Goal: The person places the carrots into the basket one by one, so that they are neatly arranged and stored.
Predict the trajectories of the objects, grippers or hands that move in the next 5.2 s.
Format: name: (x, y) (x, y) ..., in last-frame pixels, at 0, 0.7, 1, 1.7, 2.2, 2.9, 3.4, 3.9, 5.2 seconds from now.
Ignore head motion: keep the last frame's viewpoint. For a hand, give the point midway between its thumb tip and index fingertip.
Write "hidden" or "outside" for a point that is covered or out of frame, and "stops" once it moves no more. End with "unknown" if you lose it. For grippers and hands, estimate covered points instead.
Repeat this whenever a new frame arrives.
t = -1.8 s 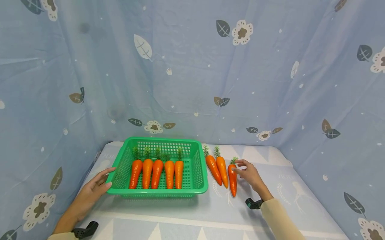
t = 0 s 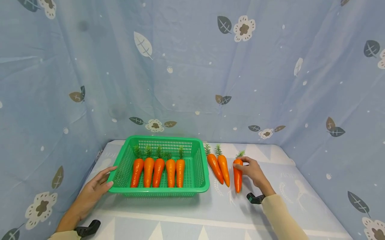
orange carrot with green top: (238, 174) (233, 166) (230, 164) (214, 161) (199, 161) (180, 161) (167, 163) (153, 166) (141, 169)
right hand: (234, 163) (229, 154) (225, 151) (209, 147) (193, 148) (175, 149) (161, 151) (148, 154) (139, 158)

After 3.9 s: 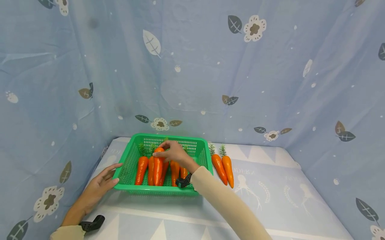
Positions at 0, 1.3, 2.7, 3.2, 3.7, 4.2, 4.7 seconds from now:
orange carrot with green top: (158, 165) (146, 167) (135, 166) stops
right hand: (153, 153) (144, 156) (149, 151) (174, 145) (200, 147) (221, 155) (225, 158)

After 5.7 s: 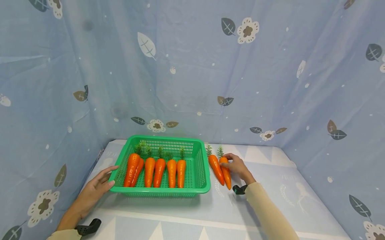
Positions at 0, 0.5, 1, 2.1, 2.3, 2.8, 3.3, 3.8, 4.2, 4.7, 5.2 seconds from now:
light orange carrot with green top: (226, 171) (230, 169) (226, 163) (216, 157) (212, 156) (200, 156) (186, 158) (176, 161) (169, 163) (161, 164) (155, 165)
right hand: (220, 161) (226, 157) (222, 150) (213, 144) (210, 143) (196, 143) (182, 145) (171, 149) (165, 150) (157, 152) (151, 154)

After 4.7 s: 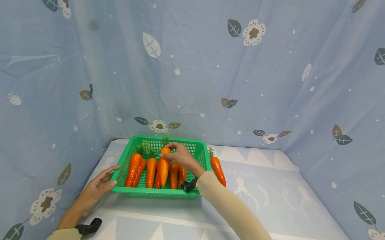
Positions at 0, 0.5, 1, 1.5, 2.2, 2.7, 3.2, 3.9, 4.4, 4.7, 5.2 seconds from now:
light orange carrot with green top: (164, 165) (158, 166) (154, 170) (150, 170) (146, 170) stops
right hand: (160, 152) (154, 154) (149, 159) (146, 160) (147, 159) (162, 148) (192, 146) (215, 156) (214, 160) (212, 161) (211, 162)

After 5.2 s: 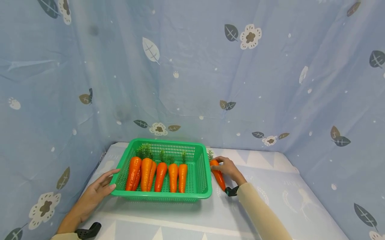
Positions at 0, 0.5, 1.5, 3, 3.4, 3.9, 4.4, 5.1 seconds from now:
orange carrot with green top: (218, 173) (221, 173) (220, 164) (202, 160) (193, 162) (182, 166) (174, 168) (168, 167)
right hand: (210, 164) (215, 164) (216, 151) (198, 147) (189, 149) (178, 152) (169, 154) (162, 154)

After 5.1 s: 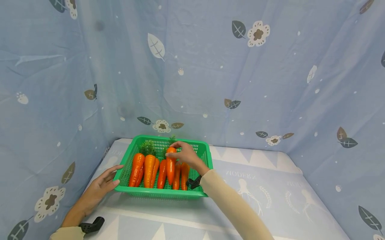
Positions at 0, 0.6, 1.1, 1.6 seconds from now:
orange carrot with green top: (171, 165) (164, 168) (162, 169) (160, 170)

